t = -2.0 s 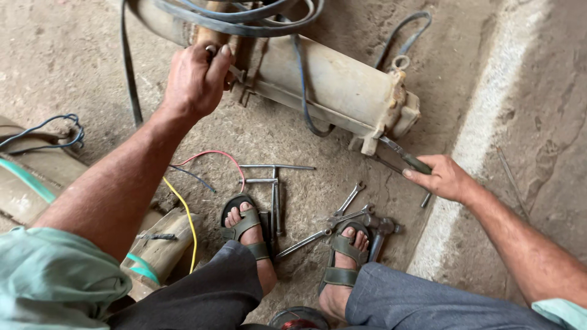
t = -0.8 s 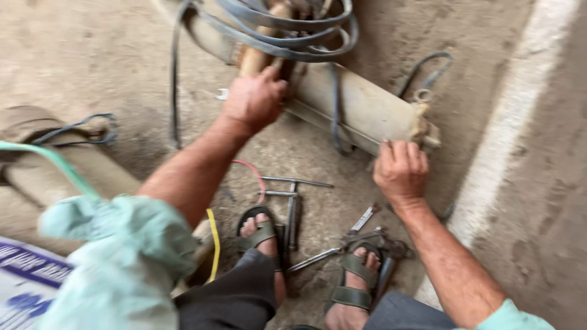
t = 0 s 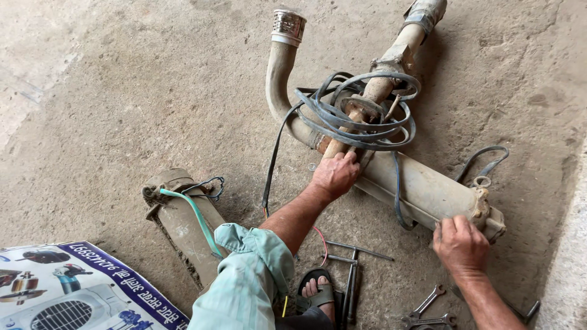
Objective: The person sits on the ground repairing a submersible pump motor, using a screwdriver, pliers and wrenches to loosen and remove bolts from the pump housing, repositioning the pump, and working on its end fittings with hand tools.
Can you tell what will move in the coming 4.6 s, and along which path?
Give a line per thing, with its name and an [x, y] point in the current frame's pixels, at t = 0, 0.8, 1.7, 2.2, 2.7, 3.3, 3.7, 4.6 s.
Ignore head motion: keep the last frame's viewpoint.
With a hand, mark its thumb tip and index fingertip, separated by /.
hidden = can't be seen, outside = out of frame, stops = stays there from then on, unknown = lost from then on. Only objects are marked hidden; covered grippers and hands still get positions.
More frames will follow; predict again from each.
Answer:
small shiny open-end spanner: hidden hidden [309, 173] [307, 174] [303, 176] [303, 177] [324, 173] [340, 206]
long thin through-bolt: [408, 203] [408, 203] [395, 200] [389, 200] [391, 200] [400, 214] [411, 218] [490, 269]
left hand: [353, 172]/[350, 173] [353, 173]/[350, 174] [347, 182]/[349, 175] [345, 187]/[346, 177] [346, 186]/[343, 177] [345, 188]/[341, 178] [336, 176]/[332, 170] [349, 214]/[348, 205]
right hand: [440, 226]/[447, 226] [433, 224]/[438, 218] [430, 225]/[434, 217] [419, 221]/[426, 221] [420, 221]/[422, 221] [432, 227]/[432, 234] [472, 243]/[486, 246] [563, 309]/[567, 312]

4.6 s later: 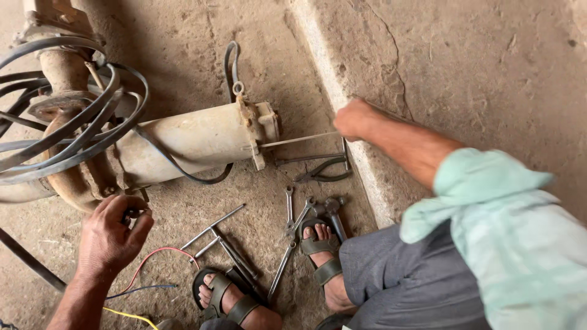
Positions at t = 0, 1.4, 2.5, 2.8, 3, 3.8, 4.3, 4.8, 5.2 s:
submersible pump with pipes and coiled cable: [142, 154] [142, 154] [142, 154] [142, 154] [142, 154] [144, 155] [140, 170] [138, 176] [138, 178]
small shiny open-end spanner: [131, 215] [281, 190] [289, 119] [284, 116] [283, 116] [257, 84] [273, 125] [327, 155] [328, 159]
T-handle socket wrench: [316, 158] [316, 158] [316, 158] [316, 158] [316, 158] [316, 158] [316, 158] [316, 158] [293, 139]
long thin through-bolt: [301, 138] [411, 132] stops
left hand: [148, 214]/[141, 206] [287, 189]/[279, 178] [273, 171]/[246, 140] [267, 176]/[251, 142] [269, 167]/[254, 142] [269, 151]/[260, 140] [265, 201]/[250, 180] [250, 220]/[233, 218] [251, 218]/[236, 226]
right hand: [348, 125]/[352, 125] [382, 155]/[379, 151] [297, 123]/[296, 123] [295, 118]/[293, 120] [298, 127]/[301, 130] [261, 89]/[261, 90] [271, 130]/[269, 130] [321, 164]/[330, 161] [300, 145]/[296, 130]

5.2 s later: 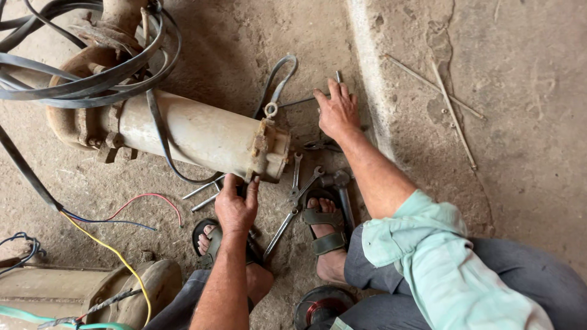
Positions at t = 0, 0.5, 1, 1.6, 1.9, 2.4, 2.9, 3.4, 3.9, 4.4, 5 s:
small shiny open-end spanner: [349, 129] [349, 135] [349, 142] stops
T-handle socket wrench: [310, 99] [327, 111] [328, 184] [334, 176] [336, 173] [337, 174] [336, 173] [339, 173] [339, 174] [341, 175] [341, 180]
left hand: [256, 179]/[240, 184] [257, 177]/[241, 190] [299, 164]/[307, 172] [309, 154]/[318, 162] [309, 152]/[321, 160] [310, 152]/[321, 163] [311, 153]/[322, 165] [311, 151]/[321, 164] [307, 147]/[318, 156] [315, 146]/[322, 155] [311, 149]/[319, 160]
right hand: [321, 109]/[319, 91] [337, 124]/[342, 124] [327, 186]/[330, 176] [360, 156]/[371, 162] [363, 154]/[370, 163] [360, 151]/[366, 161] [363, 150]/[372, 158] [377, 146]/[378, 154] [370, 169]/[369, 158] [379, 176]/[370, 165] [365, 184]/[364, 169]

